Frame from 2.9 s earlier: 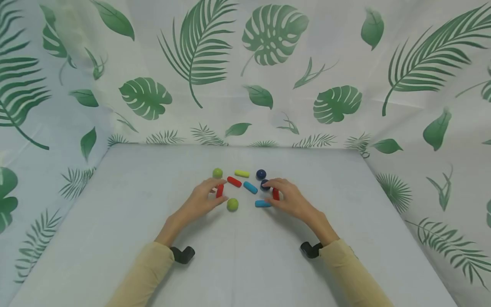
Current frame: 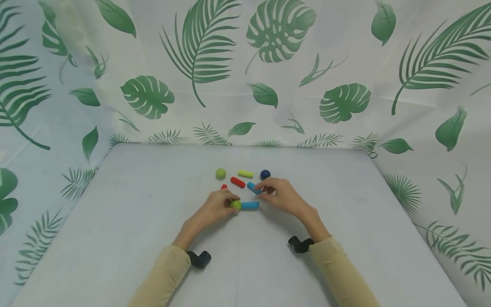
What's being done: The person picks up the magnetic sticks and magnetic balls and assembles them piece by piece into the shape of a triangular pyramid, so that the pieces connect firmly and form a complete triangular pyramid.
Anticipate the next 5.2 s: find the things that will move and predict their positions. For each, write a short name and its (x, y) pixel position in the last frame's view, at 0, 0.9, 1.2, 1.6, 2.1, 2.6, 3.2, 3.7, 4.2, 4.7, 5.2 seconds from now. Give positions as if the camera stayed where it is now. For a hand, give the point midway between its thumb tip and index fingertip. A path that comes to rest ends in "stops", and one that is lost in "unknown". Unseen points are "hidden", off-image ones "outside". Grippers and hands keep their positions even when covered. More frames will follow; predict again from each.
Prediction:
dark blue magnetic ball: hidden (270, 185) (269, 185) (270, 185) (270, 186) (265, 192) (264, 203) (263, 206) (260, 217) (253, 225) (245, 232)
light blue magnetic stick: (250, 206) (250, 206) (250, 206) (250, 206) (250, 206) (250, 206) (250, 206) (248, 206) (246, 210) (244, 214) (241, 216)
right hand: (266, 192) (279, 180) (279, 182) (278, 184) (279, 184) (274, 191) (271, 201) (271, 205) (268, 216) (262, 224) (264, 218)

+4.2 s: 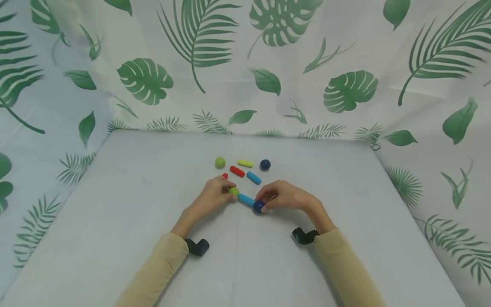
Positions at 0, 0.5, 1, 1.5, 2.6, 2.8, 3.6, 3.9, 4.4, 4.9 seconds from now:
dark blue magnetic ball: (259, 206) (252, 215) (244, 221) stops
light blue magnetic stick: (245, 200) (243, 203) (239, 205) stops
red magnetic stick: (280, 188) (280, 188) (280, 188) (279, 193) (266, 190) (258, 191) (243, 194) stops
right hand: (267, 206) (260, 214) (263, 208) (287, 191) (275, 191) (267, 194) (254, 193) (262, 186) (275, 166) (271, 167)

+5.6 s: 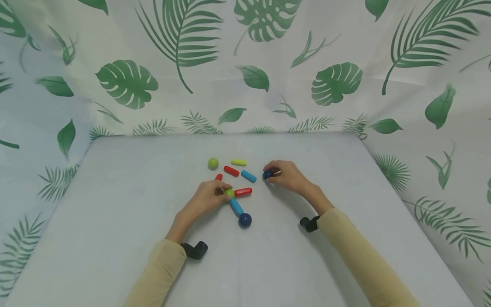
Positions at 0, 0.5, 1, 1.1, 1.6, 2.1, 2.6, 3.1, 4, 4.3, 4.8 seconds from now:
lime green magnetic ball: (229, 194) (229, 195) (229, 196) (230, 196) (227, 198) (224, 201) stops
dark blue magnetic ball: (245, 220) (245, 220) (245, 220) (245, 220) (249, 220) (250, 217) (252, 214) (254, 208) (255, 205) stops
dark blue magnetic ball: (267, 176) (263, 186) (257, 190) (257, 190) (255, 188) (248, 187) (242, 185) (238, 182) stops
light blue magnetic stick: (249, 176) (249, 176) (249, 176) (249, 176) (249, 176) (247, 175) (247, 175) (254, 181) (245, 190) stops
red magnetic stick: (243, 192) (243, 192) (243, 192) (243, 192) (241, 194) (236, 194) (233, 194) stops
left hand: (240, 193) (240, 194) (240, 194) (241, 194) (239, 197) (236, 200) stops
right hand: (273, 176) (268, 187) (262, 191) (262, 191) (261, 188) (258, 175) (257, 173) (262, 181) (254, 188) stops

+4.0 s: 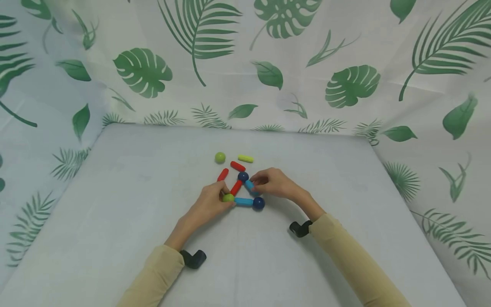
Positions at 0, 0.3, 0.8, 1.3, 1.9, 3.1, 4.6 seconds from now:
red magnetic stick: (222, 175) (222, 175) (222, 175) (222, 175) (225, 173) (235, 173) (256, 190)
left hand: (240, 200) (240, 199) (240, 198) (241, 197) (232, 173) (245, 175) (254, 166)
right hand: (259, 185) (258, 186) (260, 188) (262, 191) (263, 193) stops

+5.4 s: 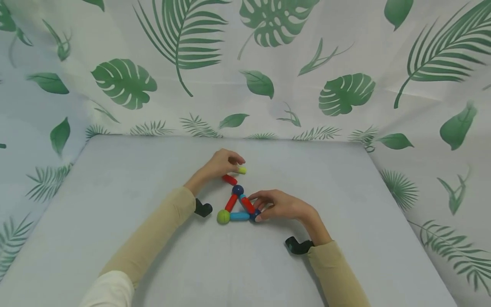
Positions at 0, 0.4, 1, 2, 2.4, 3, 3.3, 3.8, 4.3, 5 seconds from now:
red magnetic stick: (229, 179) (229, 179) (229, 179) hidden hidden (230, 181) (229, 183) (225, 186) (230, 198) (233, 203)
yellow-green magnetic stick: (241, 170) (240, 168) (238, 173) (240, 193) stops
left hand: (250, 166) (250, 168) (248, 174) (249, 193) (244, 186) (241, 182) (238, 185) (236, 187) (240, 198) (244, 202)

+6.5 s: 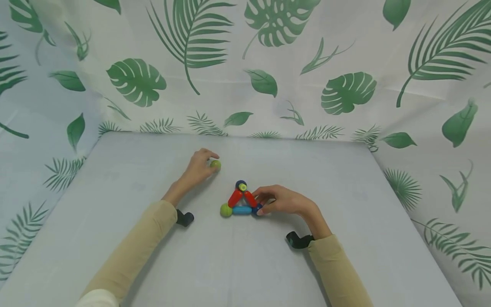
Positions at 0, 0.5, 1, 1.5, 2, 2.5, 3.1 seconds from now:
lime green magnetic ball: (216, 165) (215, 165) (223, 171) (240, 184) (243, 188) stops
left hand: (226, 163) (226, 165) (233, 170) (251, 184) (254, 189) (254, 189) (256, 185)

